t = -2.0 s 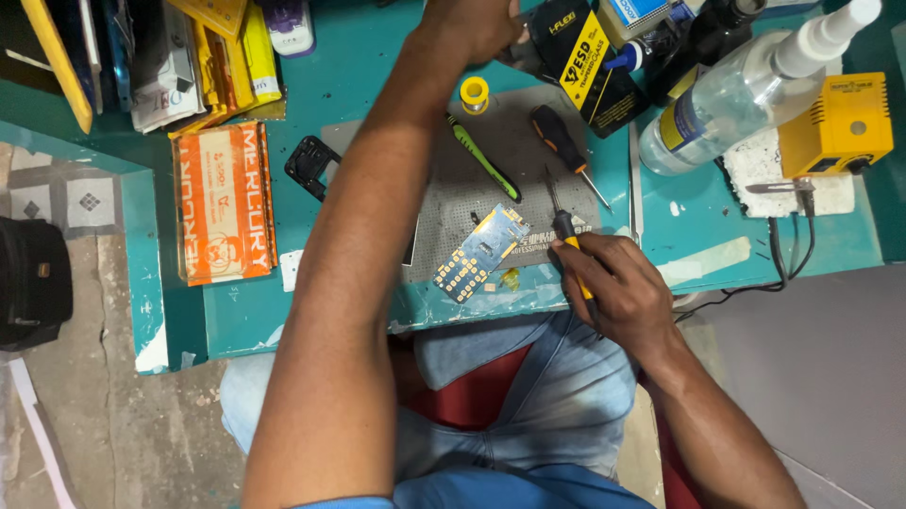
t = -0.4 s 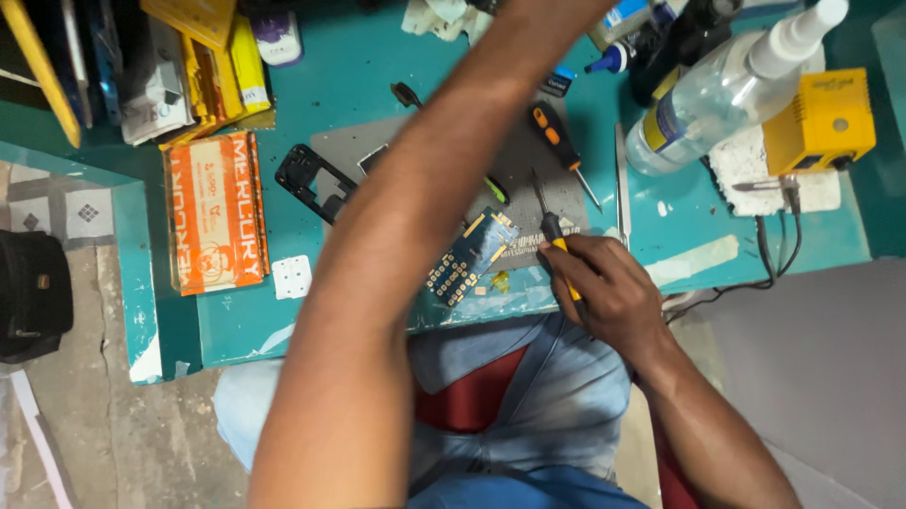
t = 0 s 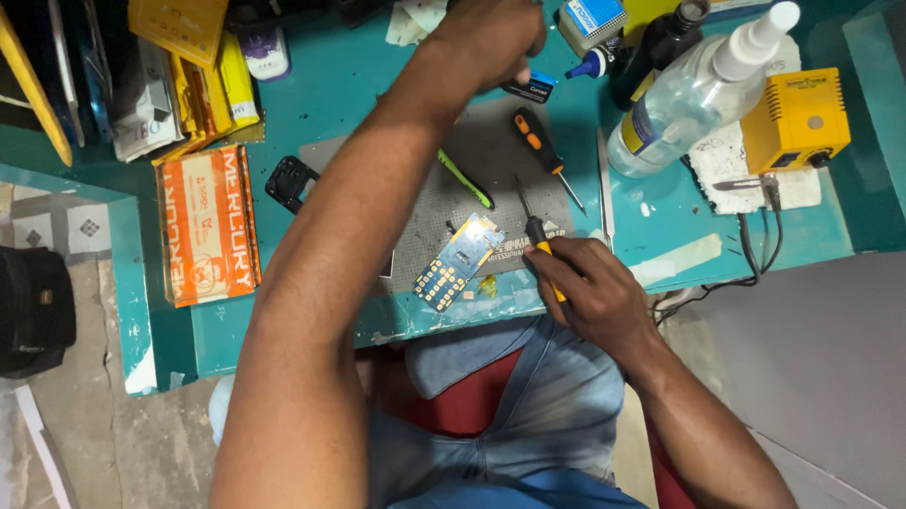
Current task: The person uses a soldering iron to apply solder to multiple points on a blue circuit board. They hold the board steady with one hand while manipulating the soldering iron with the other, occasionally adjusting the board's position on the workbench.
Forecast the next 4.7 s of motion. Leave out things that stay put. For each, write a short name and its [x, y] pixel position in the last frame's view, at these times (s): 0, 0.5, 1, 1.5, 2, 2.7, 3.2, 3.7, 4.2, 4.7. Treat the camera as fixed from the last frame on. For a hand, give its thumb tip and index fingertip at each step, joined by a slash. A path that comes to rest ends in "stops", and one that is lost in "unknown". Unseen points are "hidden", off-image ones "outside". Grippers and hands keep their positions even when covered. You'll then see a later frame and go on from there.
small black and blue phone battery: [531, 85] [554, 54] hidden hidden hidden hidden hidden hidden hidden hidden
black and orange screwdriver: [544, 151] [544, 151] [544, 151] [544, 151] [571, 190] [571, 161] [600, 129] [578, 131] stops
green and black toothbrush: [453, 168] [453, 168] [453, 168] [453, 168] [453, 168] [453, 168] [453, 168] [457, 182] [579, 151] [563, 137]
metal tweezers: [606, 185] [606, 185] [606, 185] [606, 185] [598, 183] [596, 146] [599, 171] stops
left hand: [519, 72]/[519, 52] [545, 53]/[530, 42] [597, 54]/[589, 23] [595, 113]/[598, 97] [589, 146]/[585, 147] [564, 135]/[570, 135] [600, 96]/[619, 87] [460, 164]/[468, 165] [577, 120]/[576, 117] unknown

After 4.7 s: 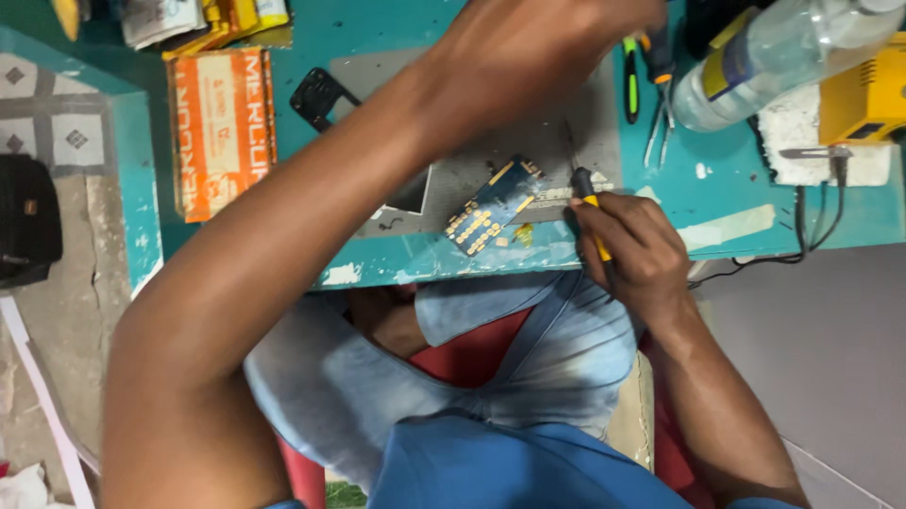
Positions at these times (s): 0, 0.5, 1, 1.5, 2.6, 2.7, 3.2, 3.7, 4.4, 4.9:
yellow-handled soldering iron: [587, 195] [609, 207] [596, 225] [585, 166] [634, 177] [626, 179] [618, 193] [605, 197] stops
blue circuit board: [495, 204] [495, 204] [489, 169] [490, 188] [488, 197] [488, 197] [488, 197] [491, 188] stops
right hand: [586, 223]/[577, 202] [605, 218]/[609, 208] [595, 236]/[606, 215] [588, 176]/[590, 152] [632, 188]/[640, 170] [631, 190]/[638, 170] [623, 196]/[628, 185] [608, 203]/[612, 195] stops

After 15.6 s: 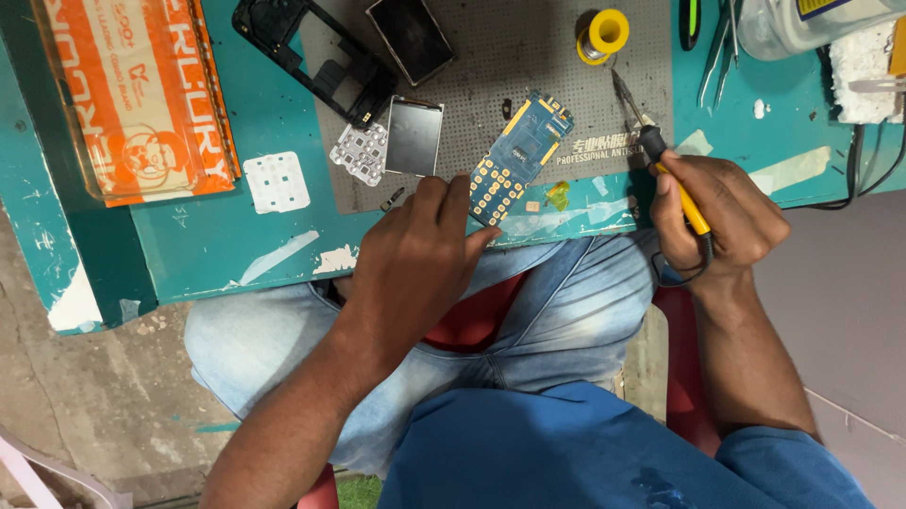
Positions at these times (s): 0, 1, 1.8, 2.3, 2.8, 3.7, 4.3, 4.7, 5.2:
yellow-handled soldering iron: [660, 160] [659, 158] [664, 157] [660, 157] [663, 155] [667, 155] [716, 177] [732, 177] [724, 190]
right hand: [666, 165]/[672, 150] [667, 164]/[673, 149] [670, 164]/[676, 153] [666, 164]/[672, 149] [667, 164]/[676, 152] [674, 163]/[680, 146] [745, 190]/[727, 173] [775, 196]/[741, 178] [771, 198]/[730, 198]

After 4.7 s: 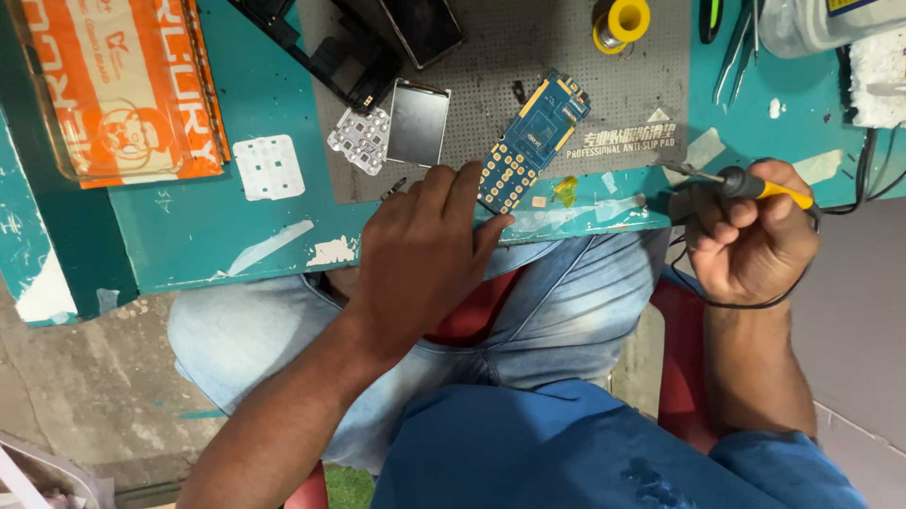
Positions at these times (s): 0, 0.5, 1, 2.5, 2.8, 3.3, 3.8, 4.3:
yellow-handled soldering iron: [750, 185] [739, 197] [710, 377] [609, 236] [604, 244] [609, 252] stops
blue circuit board: [534, 143] [538, 156] [561, 330] [501, 174] [498, 181] stops
left hand: [508, 228]/[476, 166] [514, 241]/[486, 184] [548, 378]/[527, 335] [490, 246]/[462, 201] [479, 248]/[453, 204] stops
right hand: [794, 207]/[760, 186] [787, 207]/[746, 206] [738, 376]/[710, 366] [597, 238]/[622, 225] [595, 245]/[616, 232] [598, 253]/[621, 240] stops

